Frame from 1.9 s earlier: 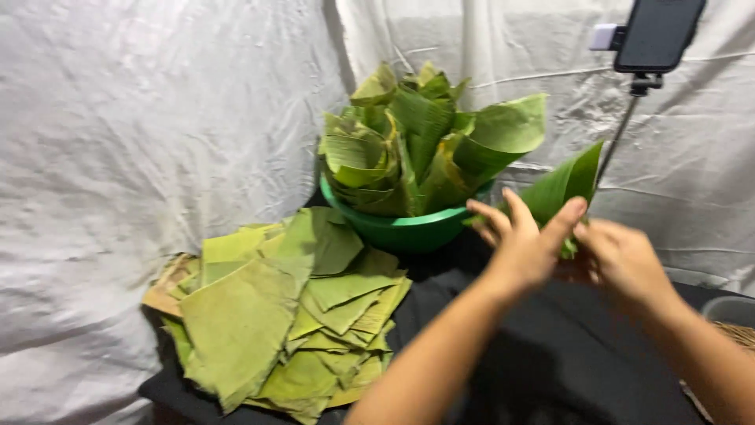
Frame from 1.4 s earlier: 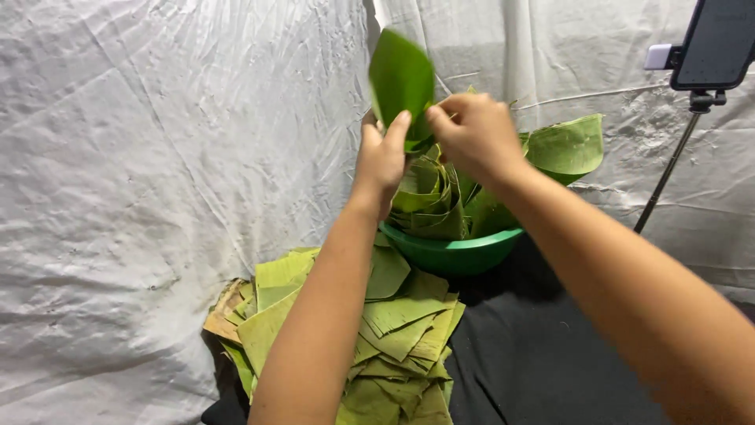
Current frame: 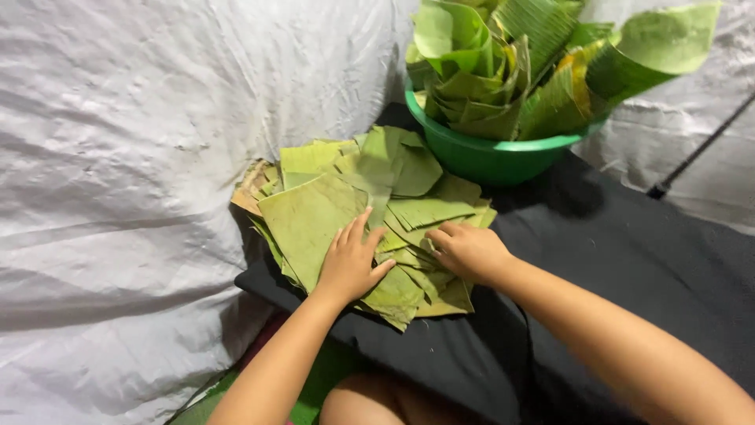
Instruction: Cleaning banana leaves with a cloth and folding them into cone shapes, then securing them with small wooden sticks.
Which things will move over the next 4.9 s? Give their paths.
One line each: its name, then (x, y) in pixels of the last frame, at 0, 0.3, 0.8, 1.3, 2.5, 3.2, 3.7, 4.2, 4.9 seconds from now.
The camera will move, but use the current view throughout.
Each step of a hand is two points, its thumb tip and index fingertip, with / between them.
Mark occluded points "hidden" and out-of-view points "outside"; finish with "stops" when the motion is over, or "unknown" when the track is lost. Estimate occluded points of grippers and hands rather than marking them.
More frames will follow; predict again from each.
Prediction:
left hand: (394, 261)/(384, 230) (376, 252)/(381, 242) (368, 264)/(382, 228) (359, 245)/(394, 246) (394, 272)/(380, 229) (396, 259)/(395, 236) (381, 300)/(390, 287) (427, 327)/(426, 307) (403, 264)/(416, 247)
right hand: (438, 252)/(434, 233) (442, 218)/(446, 214) (434, 227)/(425, 217) (439, 242)/(427, 239) (433, 221)/(434, 220) (416, 227)/(418, 230) (451, 289)/(437, 278) (450, 290)/(442, 284) (464, 259)/(471, 261)

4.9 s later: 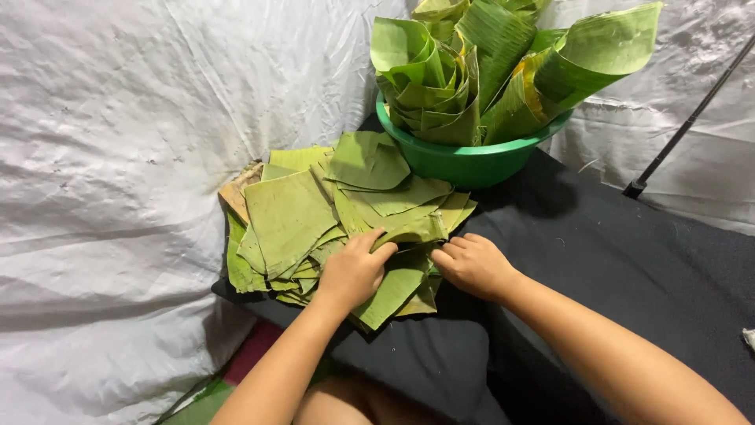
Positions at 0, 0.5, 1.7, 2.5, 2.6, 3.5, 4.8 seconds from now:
glossy banana leaf piece: (390, 295) (390, 295) (409, 261) (627, 324) (666, 349) (651, 353) (627, 298)
checkered cloth: (749, 341) (749, 341) (749, 341) (749, 341) (749, 341) outside (535, 342)
stack of cut banana leaves: (348, 227) (335, 228) (336, 229) (362, 212) stops
left hand: (381, 263)/(393, 247) (346, 221)/(350, 208) (376, 276)/(367, 261) (593, 388)/(595, 385) outside (527, 298)/(528, 285) (498, 352)/(498, 294)
right hand: (436, 257)/(444, 259) (426, 290)/(414, 258) (443, 260)/(443, 268) (687, 322)/(672, 326) (713, 344)/(691, 333) outside (517, 331)/(518, 291)

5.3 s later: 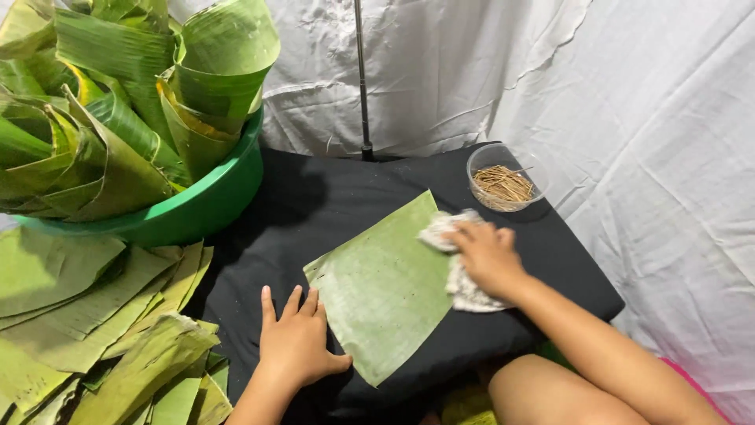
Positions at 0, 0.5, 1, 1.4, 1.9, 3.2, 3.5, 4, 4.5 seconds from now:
glossy banana leaf piece: (380, 289) (387, 281) (398, 273) (411, 295) (402, 287) (425, 281) (433, 284) (390, 301) (397, 302)
checkered cloth: (465, 262) (527, 261) (542, 273) (542, 273) (500, 219) (334, 294) (377, 271) (419, 252) (421, 284)
left hand: (346, 362)/(313, 306) (379, 391)/(383, 321) (302, 279)/(289, 256) (347, 330)/(329, 301) (349, 349)/(320, 289) (348, 350)/(322, 311) (351, 351)/(320, 289) stops
right hand: (464, 257)/(448, 237) (462, 263)/(457, 259) (472, 205)/(469, 193) (467, 220)/(464, 205) (509, 195)/(503, 167) (316, 302)/(304, 269) (356, 289)/(352, 246) (424, 258)/(407, 231) (408, 300)/(391, 266)

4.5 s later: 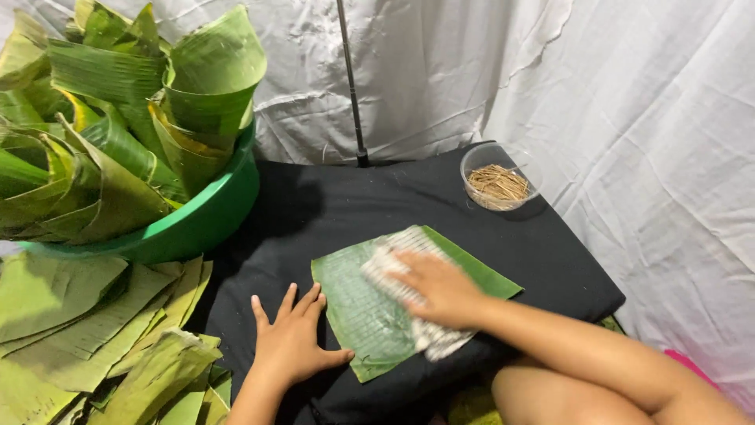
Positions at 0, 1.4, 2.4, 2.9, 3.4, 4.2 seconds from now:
glossy banana leaf piece: (395, 307) (390, 288) (379, 299) (377, 288) (382, 309) (390, 278)
checkered cloth: (418, 289) (548, 254) stops
left hand: (350, 358)/(318, 299) (364, 377)/(369, 316) (347, 320)/(359, 318) (310, 288)/(339, 286) (373, 362)/(381, 307) (384, 345)/(345, 275)
right hand: (406, 305)/(389, 272) (490, 283)/(485, 280) (417, 265)/(426, 246) (438, 307)/(425, 299) (420, 302)/(408, 312) (414, 301)/(396, 258)

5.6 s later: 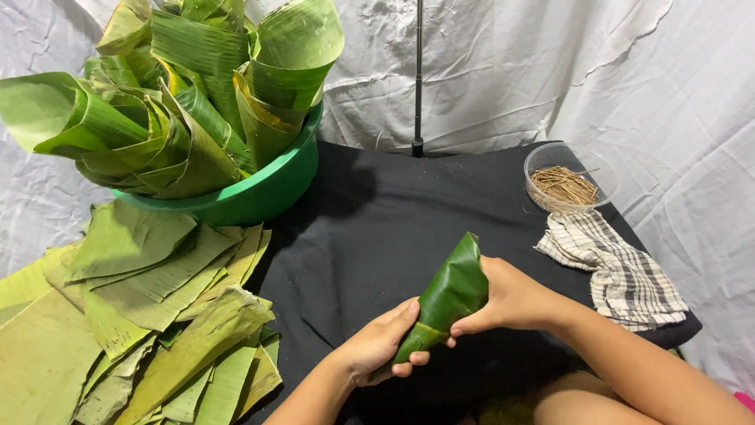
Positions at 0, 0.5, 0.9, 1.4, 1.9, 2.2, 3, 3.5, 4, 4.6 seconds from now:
glossy banana leaf piece: (446, 301) (442, 303) (443, 313) (444, 324) (472, 298) (487, 302) (479, 176) (492, 171) stops
small wooden stick: hidden hidden hidden hidden hidden hidden hidden (527, 188) (510, 197) hidden
left hand: (414, 297)/(444, 302) (411, 295)/(444, 321) (418, 296)/(463, 316) (422, 299)/(454, 300) (444, 329)/(458, 317) (432, 315)/(446, 313) (466, 198)/(493, 204) (479, 195)/(506, 197) (477, 197)/(510, 201) (477, 191)/(508, 196)
right hand: (462, 333)/(453, 301) (463, 332)/(452, 307) (458, 323)/(448, 314) (449, 364)/(435, 342) (478, 332)/(473, 315) (525, 324)/(511, 306) (535, 210)/(542, 203) (540, 184)/(538, 177) (513, 199)/(514, 195) (567, 181)/(562, 172)

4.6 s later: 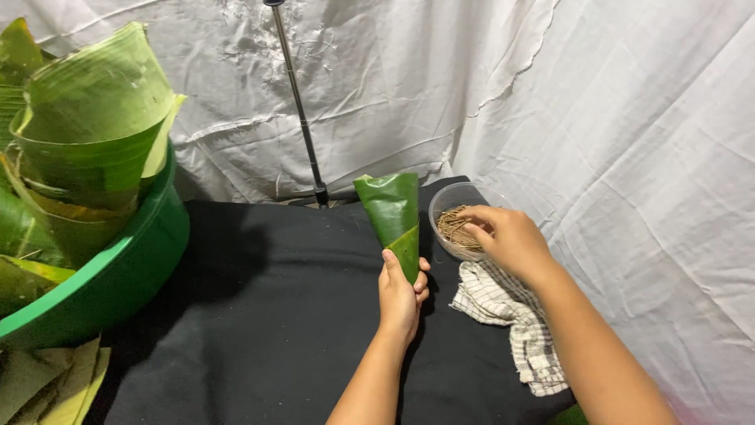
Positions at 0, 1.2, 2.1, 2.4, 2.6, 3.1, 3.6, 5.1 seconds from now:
glossy banana leaf piece: (393, 221) (401, 221) (406, 217) (411, 217) (416, 215) (419, 213) (414, 222) (390, 277)
small wooden stick: hidden (473, 223) (420, 251) (427, 246) (429, 246) (422, 252) (419, 251) hidden
left hand: (378, 249)/(414, 249) (386, 249)/(416, 246) (387, 250)/(423, 253) (390, 244)/(426, 250) (402, 245)/(429, 249) (403, 245)/(429, 247) (387, 251)/(426, 249) (347, 243)/(363, 230)
right hand: (471, 228)/(466, 217) (479, 226)/(473, 217) (422, 254)/(422, 249) (430, 248)/(427, 249) (435, 245)/(431, 251) (426, 248)/(423, 247) (425, 256)/(424, 244) (425, 291)/(407, 261)

